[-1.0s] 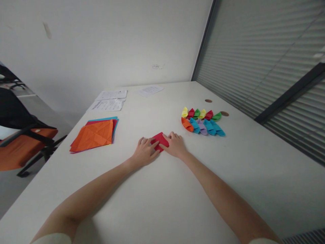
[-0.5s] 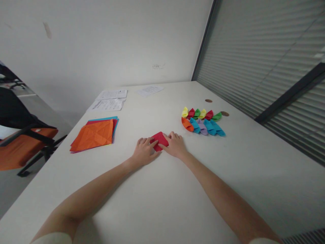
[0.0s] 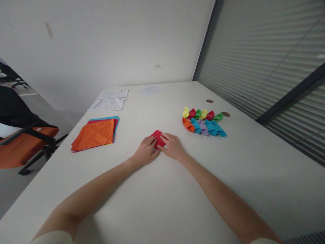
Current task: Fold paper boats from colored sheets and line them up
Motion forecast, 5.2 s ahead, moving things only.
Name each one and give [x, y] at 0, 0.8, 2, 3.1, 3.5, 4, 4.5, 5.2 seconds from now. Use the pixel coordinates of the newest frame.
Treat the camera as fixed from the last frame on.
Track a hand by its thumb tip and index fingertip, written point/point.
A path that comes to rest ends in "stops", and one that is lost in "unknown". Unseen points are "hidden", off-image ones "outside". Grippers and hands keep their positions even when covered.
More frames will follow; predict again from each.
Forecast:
left hand: [160, 150]/[159, 142] [160, 151]/[162, 147] [159, 152]/[159, 152] stops

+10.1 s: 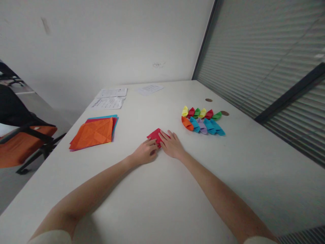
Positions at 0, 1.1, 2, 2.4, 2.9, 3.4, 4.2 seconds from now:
red folded paper: [157, 137] [157, 137] [159, 136] [159, 135] [155, 127] [152, 140] [156, 141]
left hand: [154, 152]/[159, 152] [158, 153]/[161, 151] [158, 155]/[161, 151] [158, 150]/[160, 148] [147, 130]/[151, 131] [140, 128]/[148, 130] [145, 131]/[148, 128]
right hand: [161, 142]/[159, 134] [162, 141]/[159, 133] [167, 136]/[167, 129] [165, 137]/[165, 134] [166, 132]/[167, 132] [160, 139]/[156, 138] [150, 152]/[148, 149]

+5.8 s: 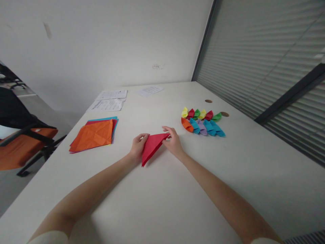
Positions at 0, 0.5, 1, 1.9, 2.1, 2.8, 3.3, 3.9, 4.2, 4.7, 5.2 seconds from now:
red folded paper: [152, 146] [152, 146] [153, 144] [152, 143] [153, 144] [157, 140] [164, 133] [156, 143] [162, 139] [158, 148] [156, 154]
left hand: [150, 134]/[149, 136] [149, 135]/[149, 133] [150, 136]/[151, 138] [148, 134]/[150, 137] [149, 135]/[151, 138] [154, 139]/[156, 142] [159, 145]/[158, 146] [151, 136]/[152, 139] [156, 142]/[155, 147] [152, 138]/[153, 140] [152, 138]/[152, 138]
right hand: [162, 138]/[161, 128] [162, 135]/[163, 134] [166, 131]/[167, 135] [164, 132]/[164, 141] [166, 131]/[165, 139] [164, 133]/[163, 139] [167, 131]/[168, 138] [156, 141]/[157, 142] [162, 134]/[163, 139] [157, 143]/[159, 146] [154, 149]/[157, 152]

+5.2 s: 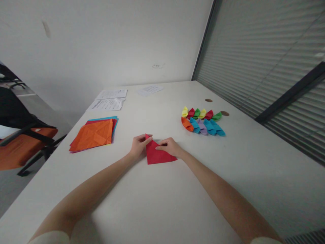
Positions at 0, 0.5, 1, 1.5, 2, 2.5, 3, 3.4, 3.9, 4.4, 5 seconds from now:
red folded paper: [156, 153] [159, 144] [151, 134] [150, 134] [149, 141] [150, 140] [149, 135] [151, 138] [158, 145] [161, 153] [163, 145]
left hand: [152, 138]/[152, 138] [157, 146]/[157, 147] [148, 135]/[150, 137] [147, 134]/[149, 136] [144, 131]/[144, 131] [141, 129]/[142, 130] [142, 129]/[143, 128] [148, 131]/[143, 123] [153, 137]/[150, 127] [153, 137]/[152, 128] [146, 131]/[151, 129]
right hand: [154, 149]/[157, 151] [158, 140]/[160, 144] [161, 136]/[163, 139] [163, 135]/[164, 137] [159, 142]/[161, 141] [162, 140]/[161, 139] [161, 137]/[162, 137] [157, 140]/[157, 140] [156, 137]/[155, 138] [155, 138]/[154, 139] [162, 130]/[162, 131]

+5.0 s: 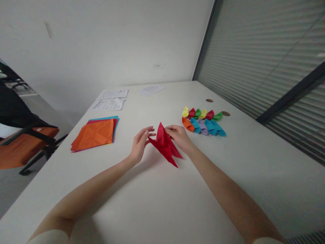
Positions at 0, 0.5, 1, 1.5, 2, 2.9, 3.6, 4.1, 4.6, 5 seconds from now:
red folded paper: [165, 144] [162, 151] [163, 150] [164, 148] [164, 148] [162, 148] [162, 148] [165, 152] [169, 148] [172, 146]
left hand: [147, 131]/[153, 128] [156, 136]/[153, 134] [154, 134]/[151, 134] [153, 133]/[152, 134] [153, 133]/[152, 135] [149, 130]/[148, 130] [155, 134]/[153, 136] [161, 141]/[159, 142] [164, 144]/[162, 147] [163, 146]/[162, 149]
right hand: [164, 129]/[163, 131] [158, 135]/[157, 137] [158, 136]/[157, 138] [157, 138]/[158, 140] [156, 138]/[158, 140] [158, 140]/[159, 141] [158, 140]/[159, 141] [160, 133]/[160, 135] [164, 127]/[165, 130] [170, 122]/[171, 126]

